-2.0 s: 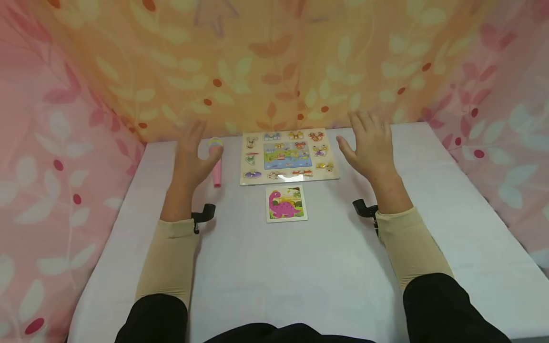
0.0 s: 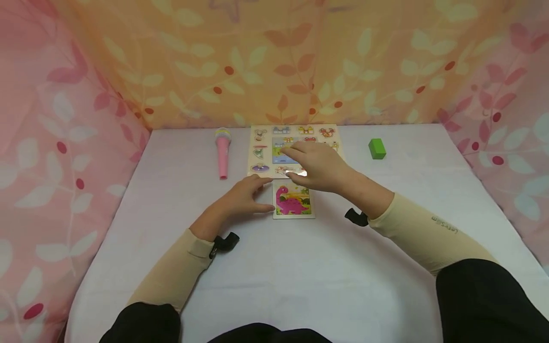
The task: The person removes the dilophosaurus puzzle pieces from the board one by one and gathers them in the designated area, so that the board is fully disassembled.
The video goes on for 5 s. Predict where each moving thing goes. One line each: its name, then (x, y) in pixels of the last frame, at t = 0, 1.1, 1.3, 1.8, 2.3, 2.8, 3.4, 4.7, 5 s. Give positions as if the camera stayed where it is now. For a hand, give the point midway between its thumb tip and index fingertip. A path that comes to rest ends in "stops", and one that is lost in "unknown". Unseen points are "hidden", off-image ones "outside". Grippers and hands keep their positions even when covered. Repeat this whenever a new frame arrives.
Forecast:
pink dinosaur head puzzle piece: (281, 191) (281, 191) (281, 191) (281, 190) (281, 190) (282, 186) (296, 176) (322, 185) (319, 189)
right hand: (283, 163) (280, 192) (279, 192) (279, 191) (279, 189) (281, 186) (297, 178) (323, 185) (320, 188)

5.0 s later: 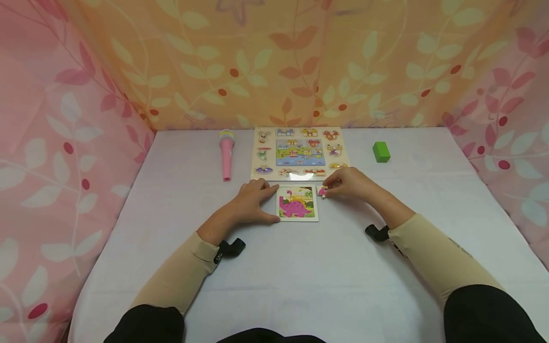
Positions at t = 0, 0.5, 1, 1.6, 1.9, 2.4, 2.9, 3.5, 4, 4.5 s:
right hand: (324, 191) (325, 191) (325, 189) (307, 184) (298, 187) (292, 194) stops

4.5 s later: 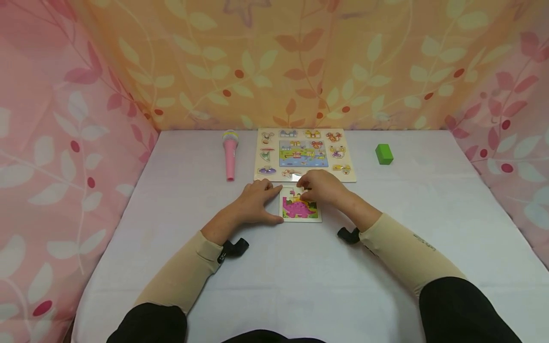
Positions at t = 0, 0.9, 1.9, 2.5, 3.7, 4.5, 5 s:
pale puzzle piece with pink edge: (298, 191) (307, 183) (335, 176) (341, 180) (342, 192) stops
right hand: (298, 193) (308, 185) (334, 178) (344, 181) (345, 192) (348, 185) (345, 178)

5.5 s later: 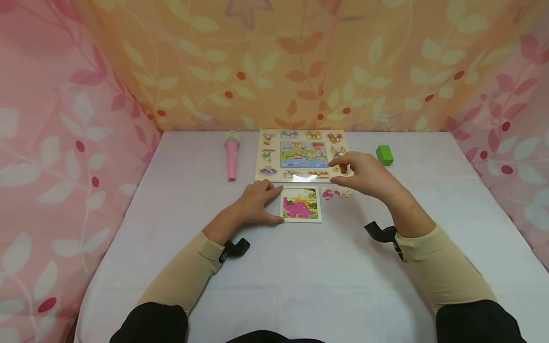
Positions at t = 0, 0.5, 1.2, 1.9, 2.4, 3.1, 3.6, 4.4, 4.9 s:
green and cream puzzle piece: (311, 192) (311, 192) (311, 192) (310, 193) (311, 193) (310, 192) (313, 190) (333, 177) (347, 174)
right hand: (329, 176) (309, 183) (310, 196) (311, 197) (312, 196) (312, 194) (314, 191) (332, 177) (349, 175)

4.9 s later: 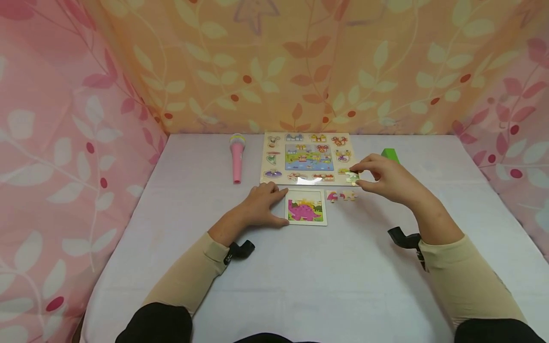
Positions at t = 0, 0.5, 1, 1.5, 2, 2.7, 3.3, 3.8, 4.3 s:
green and cream puzzle piece: (353, 177) (368, 181) (373, 185) (368, 193) stops
right hand: (354, 178) (370, 181) (374, 186) (370, 192) (368, 196) (370, 184) (355, 183) (337, 185) (315, 192)

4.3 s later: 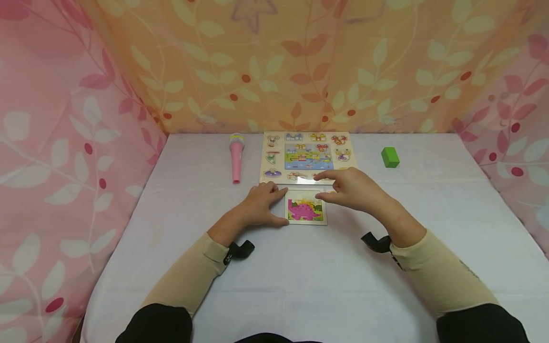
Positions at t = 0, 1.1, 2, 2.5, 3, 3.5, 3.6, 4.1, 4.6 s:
pink dinosaur neck puzzle piece: (293, 205) (293, 205) (293, 205) (293, 204) (293, 203) (295, 199) (296, 197) (305, 191) (319, 185)
right hand: (315, 191) (293, 206) (294, 207) (294, 207) (295, 204) (295, 200) (297, 199) (307, 195) (323, 189)

